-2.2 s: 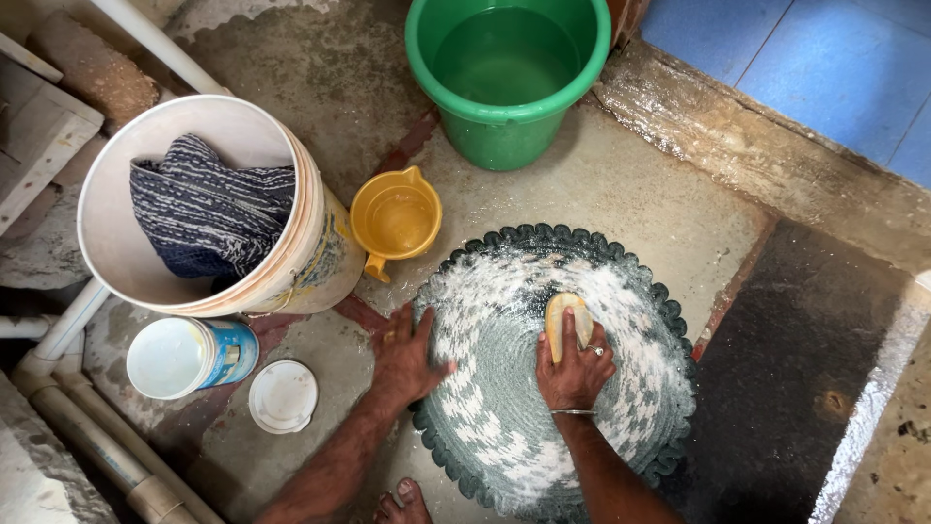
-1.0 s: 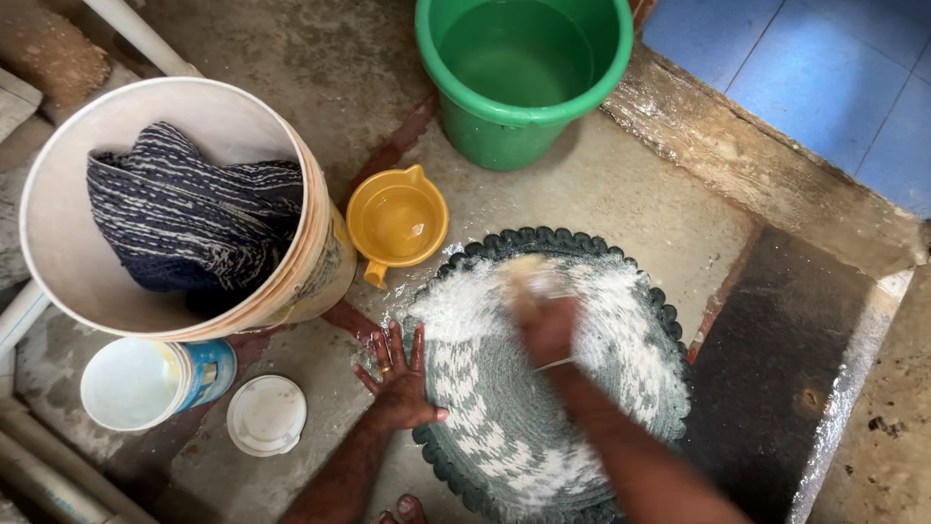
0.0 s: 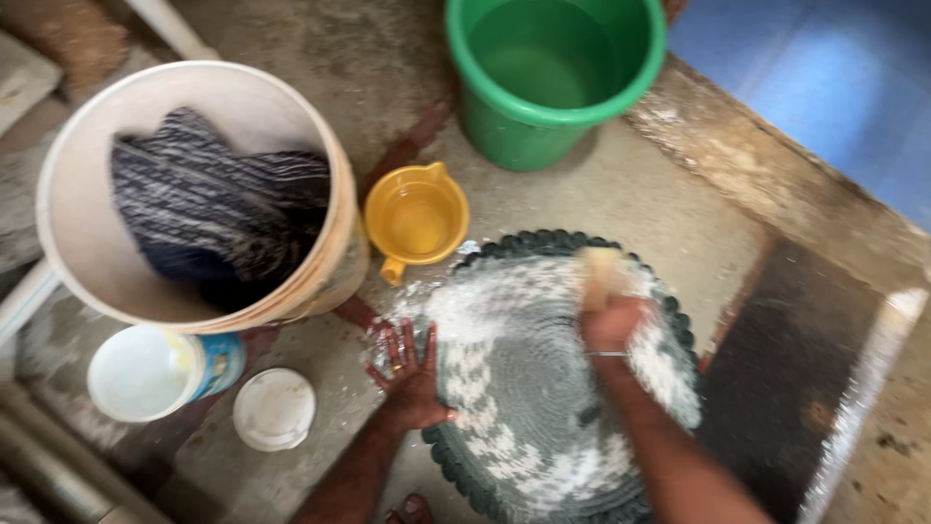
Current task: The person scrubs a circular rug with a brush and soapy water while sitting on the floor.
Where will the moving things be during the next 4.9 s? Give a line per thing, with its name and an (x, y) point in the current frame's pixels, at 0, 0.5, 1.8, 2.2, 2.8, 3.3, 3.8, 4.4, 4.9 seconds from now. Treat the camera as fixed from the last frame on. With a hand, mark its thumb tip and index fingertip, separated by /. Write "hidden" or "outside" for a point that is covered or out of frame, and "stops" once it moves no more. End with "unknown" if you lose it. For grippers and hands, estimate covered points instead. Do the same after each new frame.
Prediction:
yellow scrub brush: (604, 279) (656, 279) (548, 309) (601, 412) (590, 388) (624, 311) (637, 297) (518, 378) (501, 413)
right hand: (562, 294)/(569, 282) (592, 280)/(601, 290) (616, 289)/(596, 274) (576, 332)/(585, 293) (576, 436)/(544, 392) (598, 309)/(622, 282) (627, 301)/(623, 307) (521, 348)/(543, 342) (524, 362)/(523, 358)

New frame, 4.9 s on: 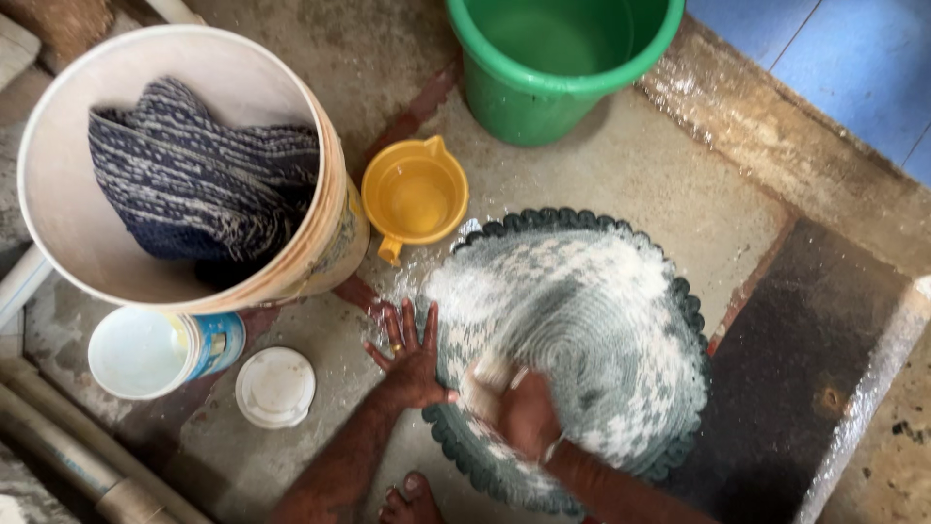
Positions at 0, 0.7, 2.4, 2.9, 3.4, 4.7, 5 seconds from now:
yellow scrub brush: (498, 389) (665, 323) (652, 231) (656, 250) (619, 253) (578, 300) (614, 277)
left hand: (455, 403)/(431, 304) (458, 396)/(431, 297) (456, 402)/(428, 302) (451, 402)/(423, 302) (451, 400)/(419, 301) stops
right hand: (520, 338)/(519, 334) (639, 315)/(656, 313) (639, 202)/(647, 210) (631, 231)/(649, 233) (602, 237)/(603, 259) (613, 286)/(607, 271) (578, 283)/(593, 293)

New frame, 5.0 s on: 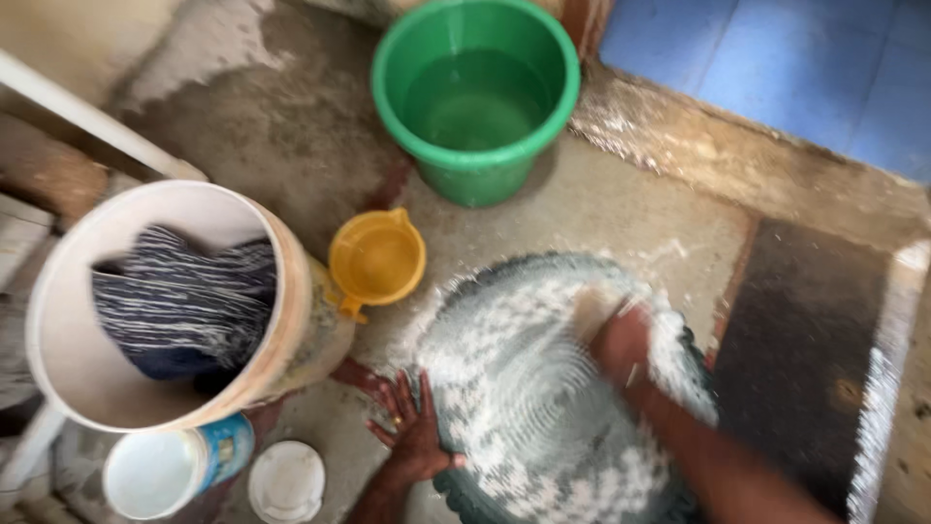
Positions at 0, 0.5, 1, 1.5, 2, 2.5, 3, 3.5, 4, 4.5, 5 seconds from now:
yellow scrub brush: (601, 319) (584, 298) (547, 275) (565, 266) (573, 264) (615, 279) (614, 278) (638, 303) (599, 374) (583, 359) (567, 326)
right hand: (569, 331)/(588, 337) (568, 296)/(572, 289) (515, 285)/(521, 276) (515, 275)/(525, 262) (531, 268)/(539, 255) (577, 277)/(591, 278) (561, 297)/(570, 280) (612, 290)/(617, 288) (573, 368)/(582, 351) (557, 365)/(566, 344) (543, 324)/(553, 300)

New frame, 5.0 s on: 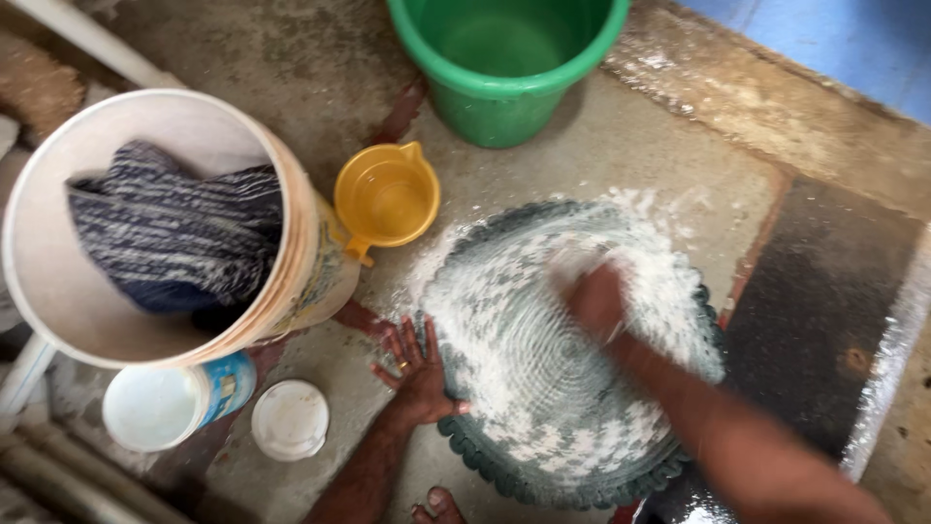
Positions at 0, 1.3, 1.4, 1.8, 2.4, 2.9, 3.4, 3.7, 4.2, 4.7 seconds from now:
yellow scrub brush: (579, 277) (788, 370) (793, 355) (812, 328) (713, 307) (662, 368) (624, 289) (616, 276) (674, 255) (658, 248)
round green and white rug: (572, 351) (562, 372) (563, 368) (553, 355) (535, 381) (557, 369) (583, 367) stops
left hand: (467, 414)/(421, 319) (501, 293)/(461, 248) (504, 278)/(460, 243) (441, 252)/(427, 260) (397, 406)/(379, 413) (450, 355)/(402, 320) (473, 412)/(416, 348) (482, 416)/(433, 329) (488, 408)/(435, 325) (490, 404)/(433, 322)
right hand: (554, 274)/(566, 249) (810, 316)/(763, 289) (821, 298)/(768, 281) (848, 269)/(788, 256) (743, 252)/(704, 260) (631, 356)/(677, 339) (600, 290)/(633, 266) (585, 293)/(602, 264) (623, 252)/(637, 232) (606, 254)/(620, 232)

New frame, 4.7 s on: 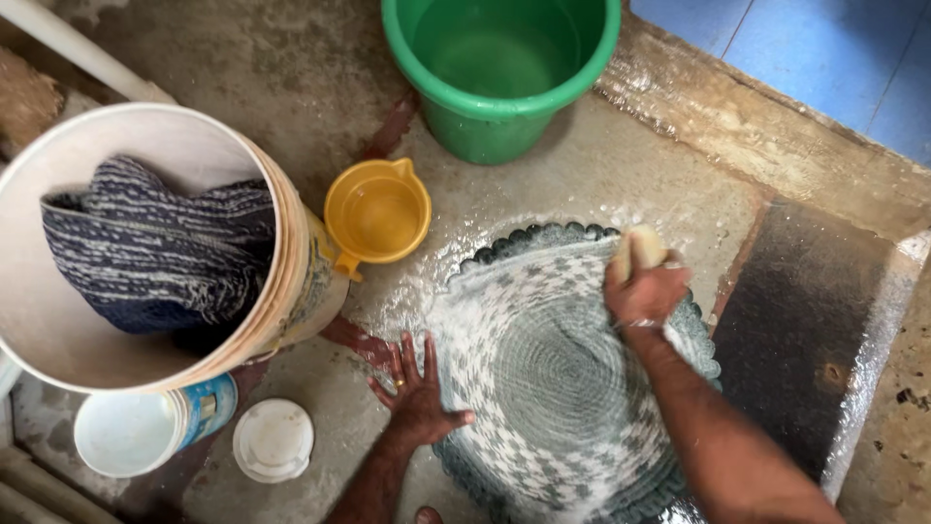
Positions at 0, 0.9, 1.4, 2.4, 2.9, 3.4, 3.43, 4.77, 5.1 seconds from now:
yellow scrub brush: (642, 258) (542, 246) (536, 251) (435, 290) (531, 239) (595, 243) (557, 249) (611, 344) (486, 368)
right hand: (591, 263)/(605, 242) (519, 261)/(532, 250) (524, 257)/(526, 248) (450, 284)/(457, 276) (527, 246)/(537, 238) (565, 250)/(584, 233) (532, 259)/(545, 243) (586, 341)/(601, 327) (506, 352)/(508, 328)

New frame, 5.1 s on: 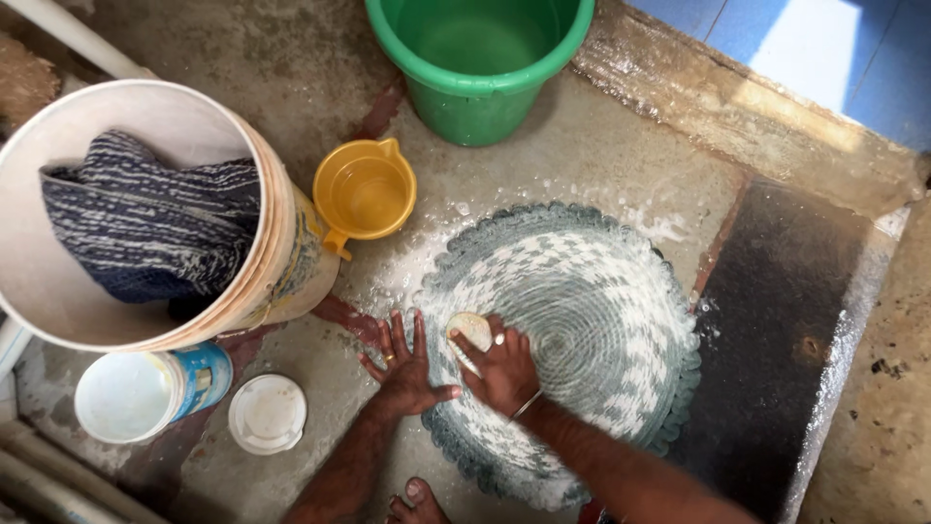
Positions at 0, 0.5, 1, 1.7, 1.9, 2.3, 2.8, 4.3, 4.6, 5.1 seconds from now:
yellow scrub brush: (476, 342) (462, 291) (455, 323) (470, 389) (590, 326) (494, 247) (601, 410) outside outside outside
left hand: (460, 394)/(413, 311) (461, 394)/(413, 310) (449, 409)/(408, 315) (449, 405)/(406, 310) (448, 403)/(402, 310) (453, 399)/(398, 312) (456, 388)/(404, 310) outside outside outside
right hand: (495, 327)/(498, 304) (483, 286)/(482, 275) (459, 347)/(457, 316) (477, 383)/(478, 354) (571, 334)/(562, 315) (478, 257)/(497, 259) (572, 413)/(593, 381) outside outside outside

